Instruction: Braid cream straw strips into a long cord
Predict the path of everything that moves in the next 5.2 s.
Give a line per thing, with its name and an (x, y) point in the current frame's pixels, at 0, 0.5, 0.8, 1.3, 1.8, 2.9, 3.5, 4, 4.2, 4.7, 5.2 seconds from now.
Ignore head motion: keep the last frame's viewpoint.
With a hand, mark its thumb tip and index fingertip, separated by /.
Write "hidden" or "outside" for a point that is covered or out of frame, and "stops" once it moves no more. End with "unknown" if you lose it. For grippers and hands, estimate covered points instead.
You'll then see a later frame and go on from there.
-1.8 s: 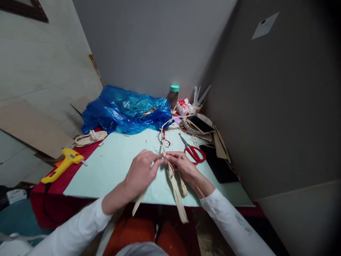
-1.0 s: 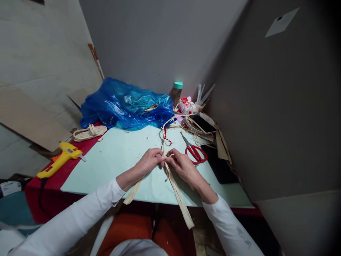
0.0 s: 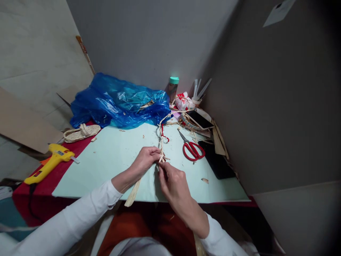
left hand: (163, 158)/(164, 158) (164, 159)/(165, 157) (164, 159)/(165, 157) (164, 159)/(166, 156) (163, 160)/(168, 156) (168, 157)/(169, 159) (167, 159)/(163, 167) (168, 160)/(169, 164) (167, 160)/(170, 161) (164, 158)/(168, 160) (159, 160)/(163, 158)
right hand: (162, 170)/(157, 167) (159, 171)/(158, 168) (162, 162)/(161, 160) (164, 156)/(165, 164) (162, 154)/(160, 158) (166, 156)/(165, 161) (172, 162)/(172, 162) (169, 169)/(163, 171) (165, 172)/(159, 173) (162, 157)/(162, 167) (163, 157)/(165, 168)

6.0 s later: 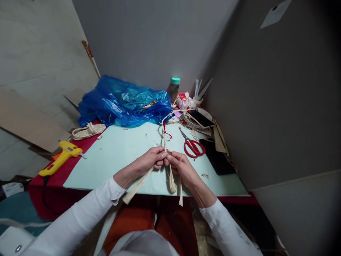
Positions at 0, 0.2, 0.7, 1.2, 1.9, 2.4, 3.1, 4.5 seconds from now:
cream straw braid with loose strips: (165, 149) (166, 152) (165, 153) (163, 148) (162, 148) (159, 144) (155, 143) (156, 144)
red-handled scissors: (191, 144) (191, 144) (191, 144) (191, 144) (191, 144) (188, 142) (173, 163) (164, 163)
left hand: (170, 154)/(167, 157) (171, 156)/(169, 161) (169, 158)/(169, 160) (165, 153)/(168, 157) (163, 148)/(164, 157) (162, 149)/(163, 151) (159, 150)/(158, 147) (161, 150)/(161, 151)
right hand: (167, 155)/(167, 164) (167, 157)/(167, 168) (171, 164)/(167, 166) (179, 152)/(175, 151) (169, 146)/(164, 149) (190, 147)/(191, 146) (169, 173)/(173, 154) (165, 165)/(165, 158)

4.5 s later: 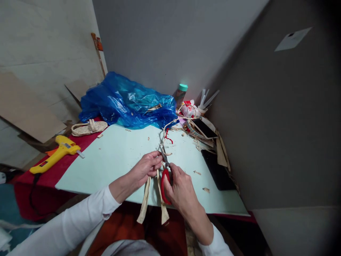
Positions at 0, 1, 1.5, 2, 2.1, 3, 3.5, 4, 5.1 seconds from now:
cream straw braid with loose strips: (160, 151) (162, 152) (165, 155) (166, 156) (165, 156) (162, 153) (161, 159) (163, 163) (167, 165)
red-handled scissors: (166, 171) (166, 172) (174, 173) (179, 174) (192, 170) (196, 153) stops
left hand: (166, 159)/(165, 159) (166, 159)/(162, 162) (169, 160)/(164, 161) (168, 159)/(166, 164) (167, 158)/(167, 163) (163, 159)/(163, 159) (164, 162)/(164, 163) (161, 166)/(160, 172) (171, 169)/(169, 170)
right hand: (167, 174)/(167, 167) (166, 171)/(164, 175) (167, 170)/(170, 180) (173, 170)/(175, 181) (186, 167)/(188, 172) (176, 142)/(173, 143) (170, 161)/(165, 166) unknown

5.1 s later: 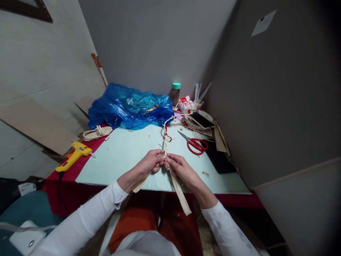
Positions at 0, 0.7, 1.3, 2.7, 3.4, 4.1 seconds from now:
right hand: (166, 159)/(161, 161) (165, 168)/(162, 168) (162, 156)/(160, 162) (168, 160)/(163, 162) (172, 158)/(171, 170) (174, 158)/(172, 161)

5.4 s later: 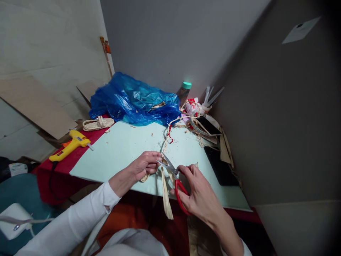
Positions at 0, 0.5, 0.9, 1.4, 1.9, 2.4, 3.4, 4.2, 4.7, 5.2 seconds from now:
cream straw braid with loose strips: (162, 153) (162, 153) (161, 153) (164, 154) (163, 156) (164, 157) (167, 155) (164, 156) (165, 159) (170, 159)
red-handled scissors: (177, 181) (177, 182) (174, 178) (177, 182) (195, 158) (198, 159) stops
left hand: (164, 161)/(161, 160) (164, 160)/(160, 160) (162, 163)/(161, 158) (167, 163)/(164, 162) (168, 162)/(162, 163) (168, 162)/(163, 164) (167, 164)/(170, 167) (166, 165)/(167, 162) (157, 169)/(156, 175) (167, 163)/(167, 162)
right hand: (175, 188)/(177, 173) (177, 187)/(177, 173) (174, 180)/(174, 169) (179, 184)/(177, 172) (197, 162)/(198, 157) (202, 182)/(193, 176) (172, 169)/(165, 168) (165, 160)/(162, 167) (165, 161)/(162, 174) (171, 163)/(164, 165)

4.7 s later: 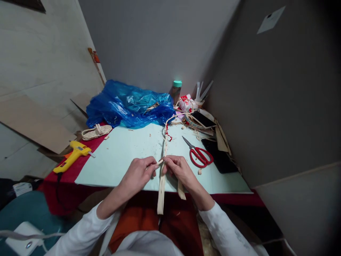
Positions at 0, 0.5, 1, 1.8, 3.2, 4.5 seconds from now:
red-handled scissors: (196, 153) (196, 153) (196, 153) (196, 153) (196, 179) (190, 186)
left hand: (158, 166)/(157, 172) (166, 159)/(166, 159) (171, 160)/(169, 161) (169, 160)/(163, 162) (167, 161)/(159, 162) (168, 162)/(162, 163)
right hand: (164, 157)/(164, 170) (169, 158)/(164, 161) (170, 163)/(169, 163) (179, 164)/(176, 168) (199, 186)/(191, 173) (192, 184)/(185, 180)

